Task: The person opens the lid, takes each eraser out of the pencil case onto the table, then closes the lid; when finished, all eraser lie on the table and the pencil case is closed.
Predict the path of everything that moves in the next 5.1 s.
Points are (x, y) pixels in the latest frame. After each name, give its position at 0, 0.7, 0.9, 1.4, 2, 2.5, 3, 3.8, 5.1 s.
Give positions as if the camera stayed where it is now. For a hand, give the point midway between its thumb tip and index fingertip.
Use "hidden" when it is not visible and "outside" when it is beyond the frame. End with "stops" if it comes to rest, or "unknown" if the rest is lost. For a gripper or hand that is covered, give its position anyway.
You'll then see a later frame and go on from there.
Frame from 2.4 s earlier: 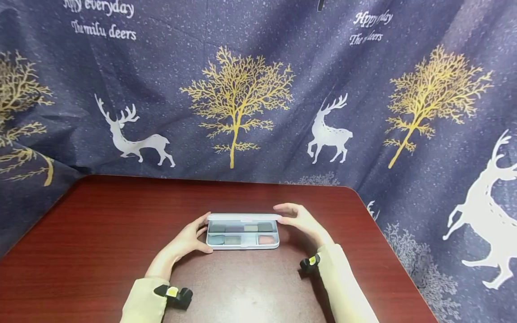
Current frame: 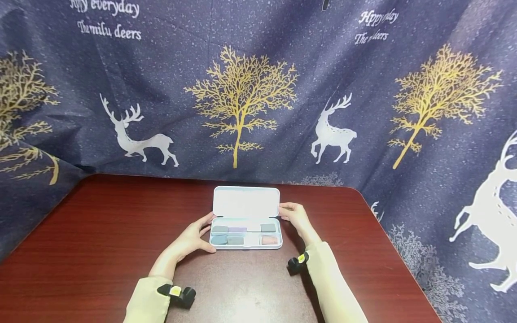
right hand: (278, 208) (279, 204) (273, 202) (247, 210) (224, 223) (220, 228) (218, 229) (216, 228) (217, 222)

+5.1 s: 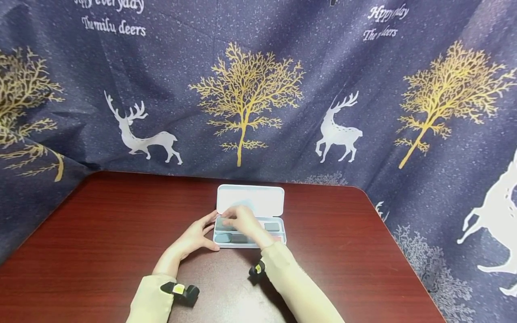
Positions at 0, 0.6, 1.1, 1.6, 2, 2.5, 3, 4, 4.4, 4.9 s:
light gray-green eraser: (221, 222) (244, 214) (275, 215) (291, 221) (291, 226) stops
right hand: (221, 221) (242, 213) (274, 213) (290, 220) (291, 226) (290, 227) (290, 225) (290, 226) (289, 225) (285, 218)

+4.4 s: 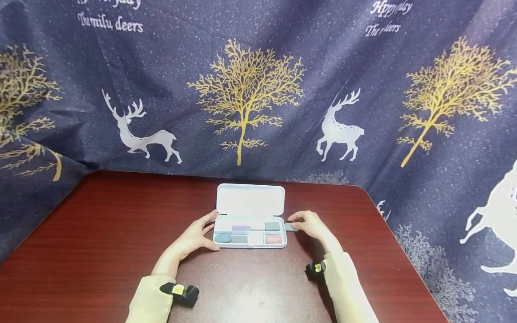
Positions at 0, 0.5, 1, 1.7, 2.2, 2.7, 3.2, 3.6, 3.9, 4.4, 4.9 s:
right hand: (290, 224) (286, 217) (265, 217) (237, 226) stops

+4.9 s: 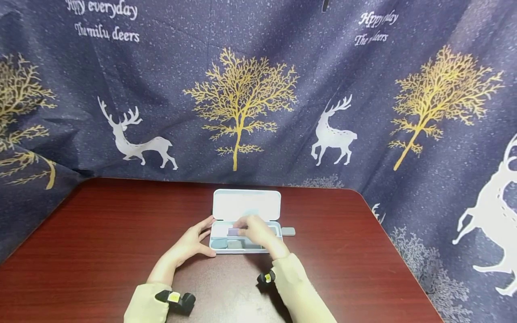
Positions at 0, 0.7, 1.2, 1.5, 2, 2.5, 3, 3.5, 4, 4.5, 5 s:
purple eraser: (235, 231) (257, 221) (283, 220) (296, 223) (304, 228) stops
right hand: (235, 232) (256, 220) (282, 220) (295, 223) (303, 229) (302, 232) (302, 231) (301, 230) (301, 230) (292, 222) (266, 228)

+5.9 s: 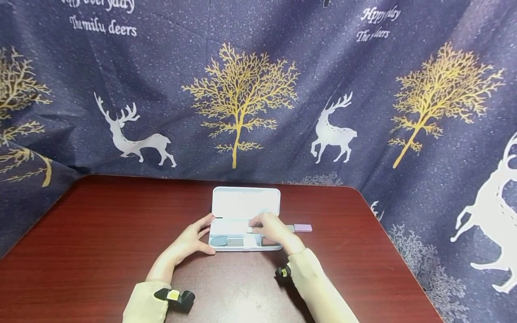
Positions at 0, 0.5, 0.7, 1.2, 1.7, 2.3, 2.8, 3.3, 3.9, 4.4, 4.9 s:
white eraser: (250, 230) (250, 229) (251, 229) (249, 229) (250, 226) (253, 222) (263, 221) (285, 218) (312, 221) (317, 224) (318, 228)
right hand: (250, 229) (250, 230) (249, 230) (248, 231) (247, 227) (251, 224) (258, 223) (280, 219) (308, 222) (313, 225) (315, 229)

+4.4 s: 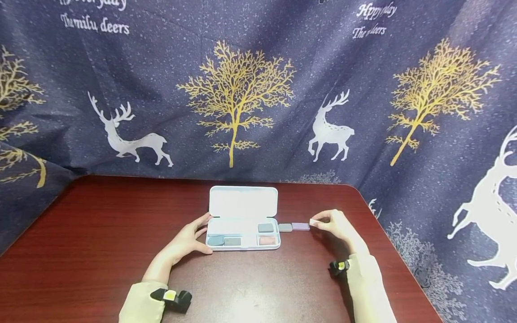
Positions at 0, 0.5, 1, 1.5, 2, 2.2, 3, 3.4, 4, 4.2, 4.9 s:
right hand: (311, 223) (312, 228) (312, 229) (313, 225) (299, 216) (289, 215) (264, 226) stops

